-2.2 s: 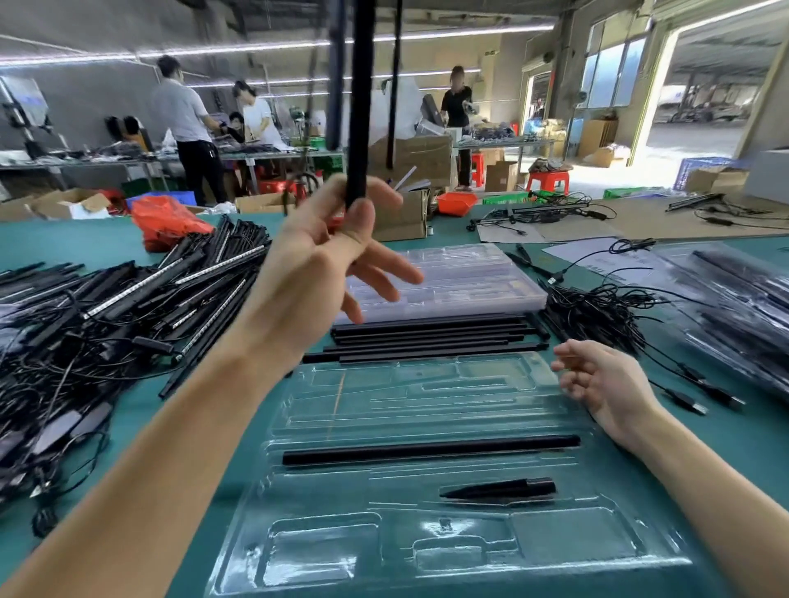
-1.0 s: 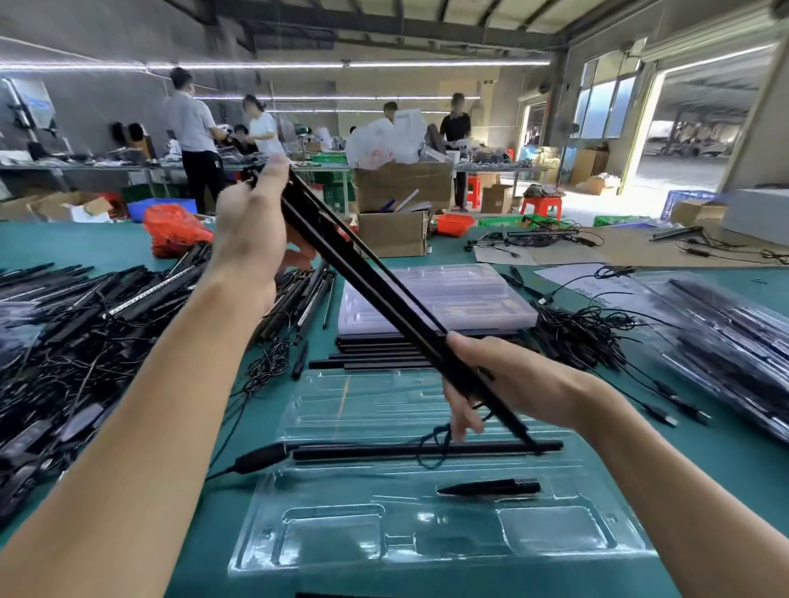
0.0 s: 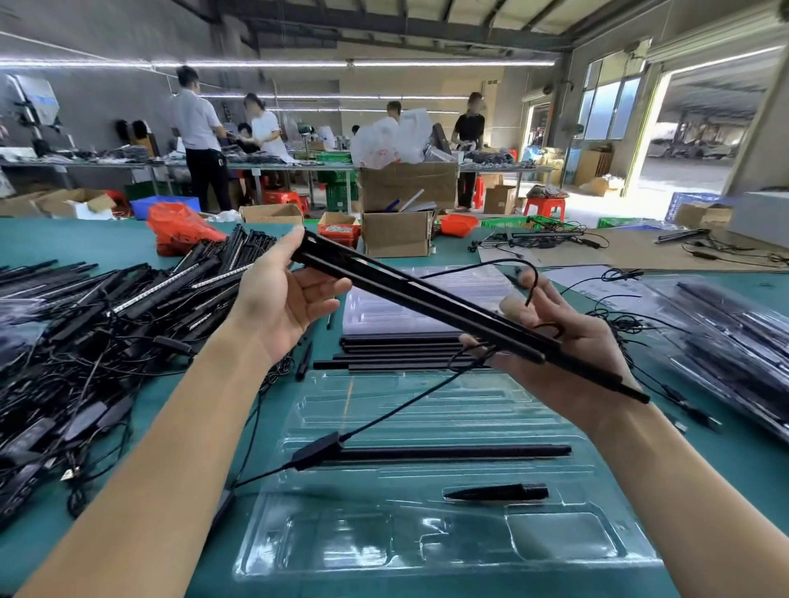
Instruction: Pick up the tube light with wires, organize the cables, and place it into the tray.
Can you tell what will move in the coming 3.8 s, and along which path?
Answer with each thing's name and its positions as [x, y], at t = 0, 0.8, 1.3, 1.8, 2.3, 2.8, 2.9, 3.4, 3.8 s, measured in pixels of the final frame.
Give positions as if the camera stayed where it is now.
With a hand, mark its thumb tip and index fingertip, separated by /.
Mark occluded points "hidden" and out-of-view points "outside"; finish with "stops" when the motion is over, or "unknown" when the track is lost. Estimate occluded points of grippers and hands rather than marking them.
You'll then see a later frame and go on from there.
black folding tube light with USB cable: [456, 314] [437, 318] [431, 318] [423, 294] [405, 343] [384, 363] [381, 365] [445, 412] [398, 369]
tangled black cables with inline controllers: [222, 501] [222, 501] [222, 501] [222, 501] [222, 501] [222, 501] [222, 501] [222, 501] [200, 462]
left hand: [305, 228]/[342, 250] [284, 239]/[318, 259] [314, 264]/[325, 279] [293, 268]/[302, 286] [310, 281]/[308, 291] [296, 293]/[282, 300] [297, 301]/[287, 310] [336, 368]/[334, 394] [284, 300]/[282, 319]
right hand: [522, 291]/[517, 285] [565, 333]/[542, 343] [573, 310]/[520, 316] [517, 353]/[503, 351] [516, 360]/[487, 266] [464, 273]/[430, 199] [447, 283]/[430, 206] [491, 237]/[497, 195] [472, 325]/[472, 313]

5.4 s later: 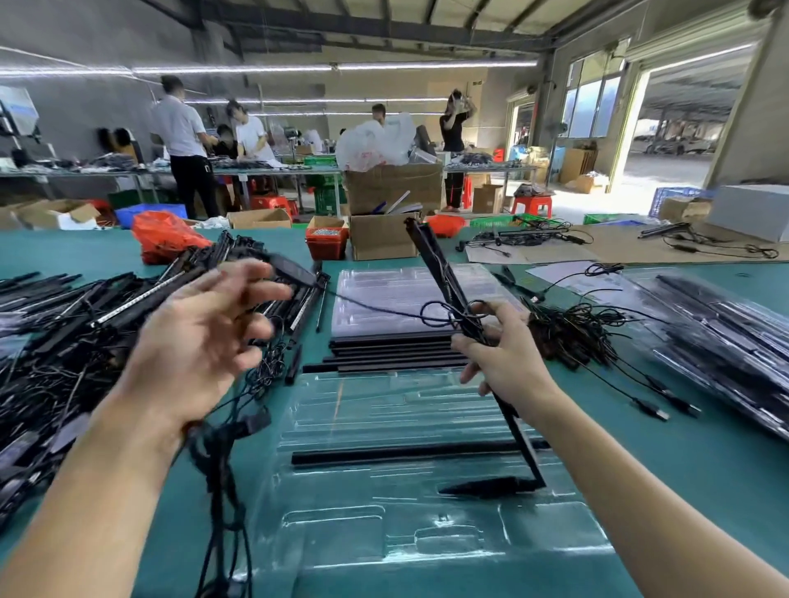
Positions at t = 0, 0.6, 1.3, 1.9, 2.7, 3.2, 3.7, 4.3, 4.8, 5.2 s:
black folding tube light with USB cable: [475, 345] [414, 372] [400, 402] [410, 407] [398, 410] [414, 406] [411, 392] [385, 391] [452, 390] [511, 328]
tangled black cables with inline controllers: [219, 475] [303, 492] [304, 490] [301, 487] [286, 494] [281, 486] [283, 492] [285, 506] [261, 502] [243, 522]
left hand: [256, 282]/[271, 301] [388, 287]/[392, 301] [391, 313]/[388, 321] [390, 349]/[378, 363] [327, 470]/[321, 451] [298, 427]/[299, 406] [336, 436]/[324, 447] [333, 470]/[347, 434] [327, 448]/[276, 458] [293, 486]/[232, 515]
right hand: [454, 334]/[467, 312] [385, 359]/[397, 345] [369, 390]/[391, 358] [383, 388]/[403, 356] [374, 399]/[388, 362] [387, 384]/[408, 351] [386, 374]/[404, 337] [359, 391]/[372, 350] [437, 361]/[451, 352] [496, 301]/[503, 293]

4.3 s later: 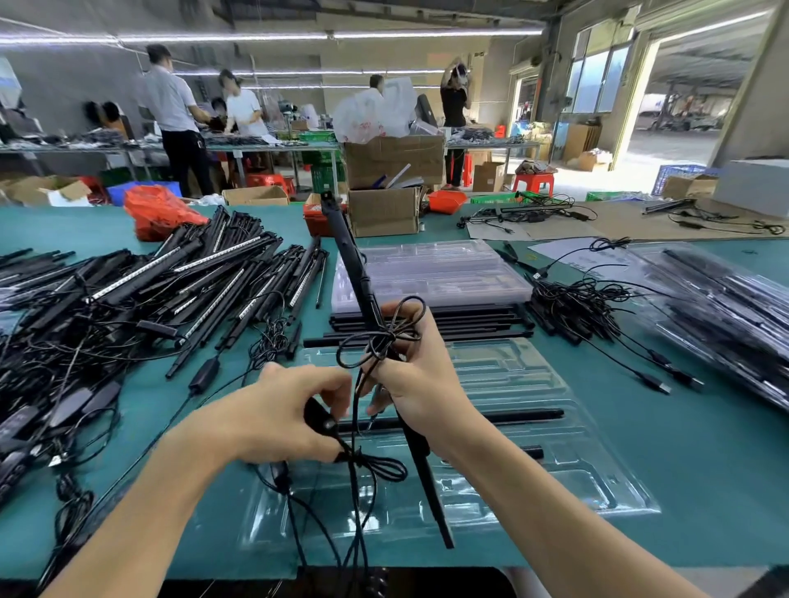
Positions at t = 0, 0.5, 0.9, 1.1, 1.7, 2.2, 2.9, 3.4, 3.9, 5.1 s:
black folding tube light with USB cable: [388, 364] [456, 363] [517, 300] [556, 275] [512, 322] [492, 337] [384, 348] [357, 312] [336, 316] [345, 290]
tangled black cables with inline controllers: [290, 475] [270, 468] [253, 488] [242, 459] [238, 468] [173, 481] stops
left hand: [337, 441]/[350, 406] [330, 419]/[279, 430] [296, 457]/[236, 485] [222, 469]/[161, 451] [214, 466]/[251, 419] [262, 401]/[245, 405] [305, 270]/[343, 299] [260, 323]/[295, 325] [266, 331]/[286, 330] [240, 304]/[260, 319]
right hand: [361, 364]/[375, 322] [440, 335]/[455, 326] [502, 273]/[509, 264] [540, 247]/[551, 249] [508, 312]/[506, 303] [481, 325]/[494, 307] [423, 312]/[429, 299] [489, 277]/[490, 352] [509, 277]/[524, 304] [643, 214]/[657, 208]

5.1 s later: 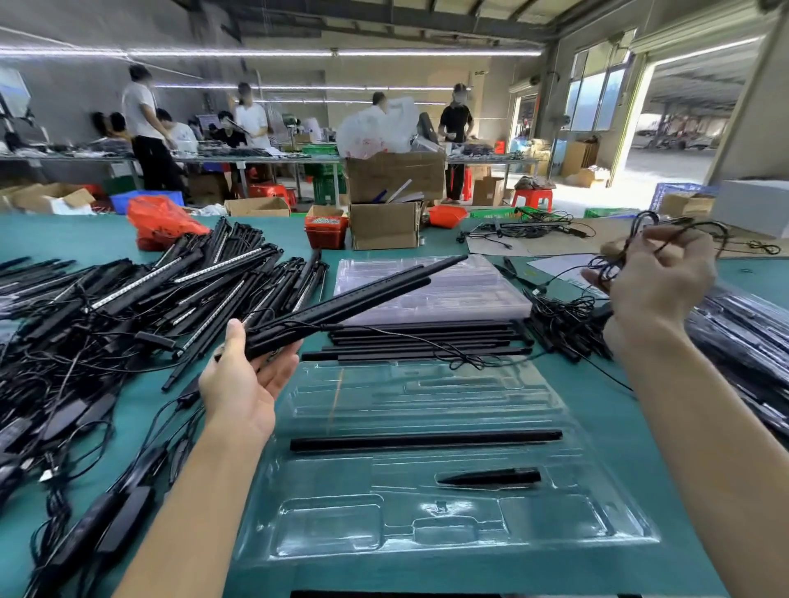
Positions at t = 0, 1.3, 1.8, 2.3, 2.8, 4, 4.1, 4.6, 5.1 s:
black folding tube light with USB cable: [343, 306] [391, 362] [426, 397] [433, 449] [448, 466] [414, 463] stops
left hand: [238, 318]/[258, 333] [293, 359]/[311, 371] [317, 368]/[321, 371] [331, 414]/[324, 431] [393, 486]/[374, 473] [415, 455]/[386, 388] [415, 451]/[381, 383] [432, 413]/[411, 362] [455, 355]/[461, 383]
right hand: [638, 237]/[652, 231] [564, 318]/[574, 330] [593, 339]/[581, 366] [601, 309]/[590, 336] [568, 323]/[564, 349] [545, 328]/[543, 355] [540, 327]/[539, 353] [471, 314]/[473, 322] [512, 255]/[512, 257]

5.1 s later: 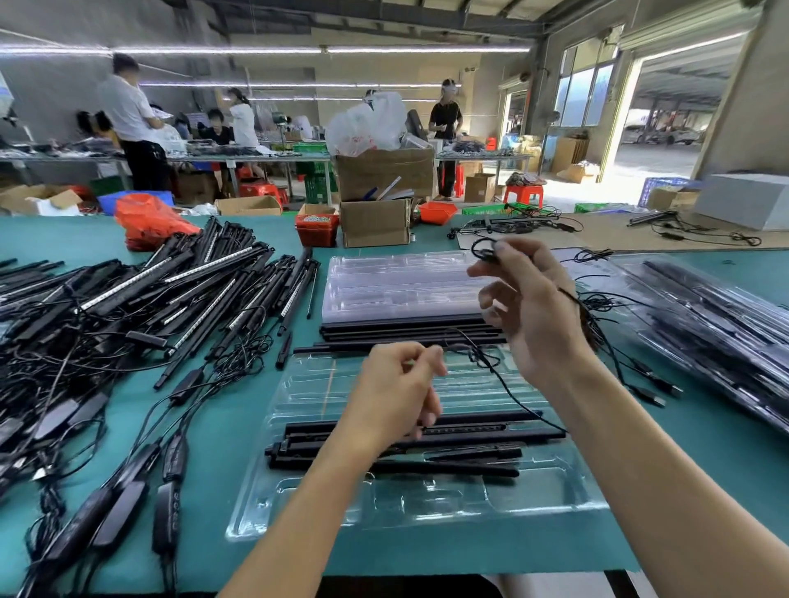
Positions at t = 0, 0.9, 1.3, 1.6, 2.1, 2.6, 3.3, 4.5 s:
left hand: [441, 346]/[447, 374] [541, 445]/[491, 352] unknown
right hand: [495, 248]/[494, 250] [496, 247]/[458, 236] unknown

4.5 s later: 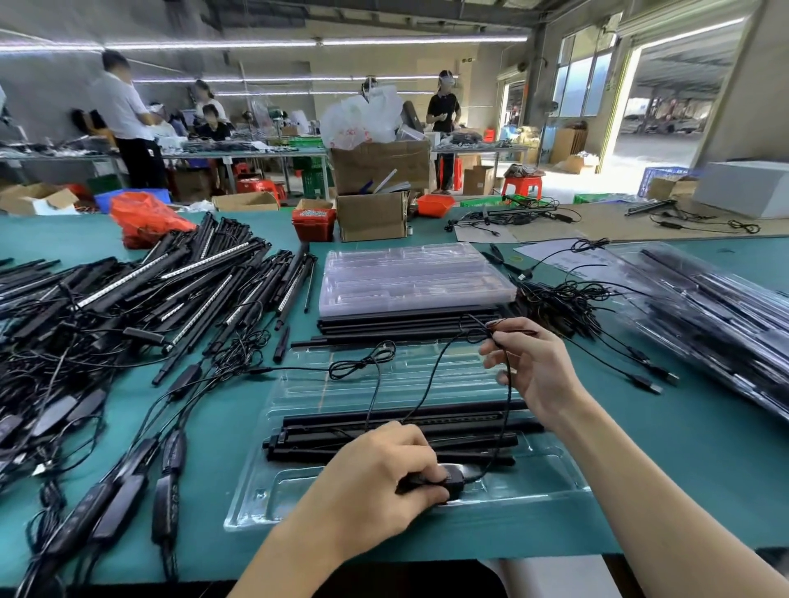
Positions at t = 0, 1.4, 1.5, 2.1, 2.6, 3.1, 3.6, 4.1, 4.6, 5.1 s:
left hand: [452, 490]/[445, 480] [410, 353]/[403, 330] [434, 358]/[426, 339] [400, 359]/[397, 349] [410, 349]/[400, 343] [404, 330]/[392, 316] [448, 340]/[432, 337] [430, 433]/[417, 399] [428, 453]/[416, 394] [422, 449]/[414, 394]
right hand: [492, 337]/[493, 331] [462, 342]/[455, 329] [454, 351]/[442, 334] [439, 367]/[425, 332] [459, 372]/[441, 353] [455, 362]/[466, 367] [463, 354]/[458, 342] [496, 343]/[493, 335] [510, 333]/[494, 341] [508, 354]/[497, 359]

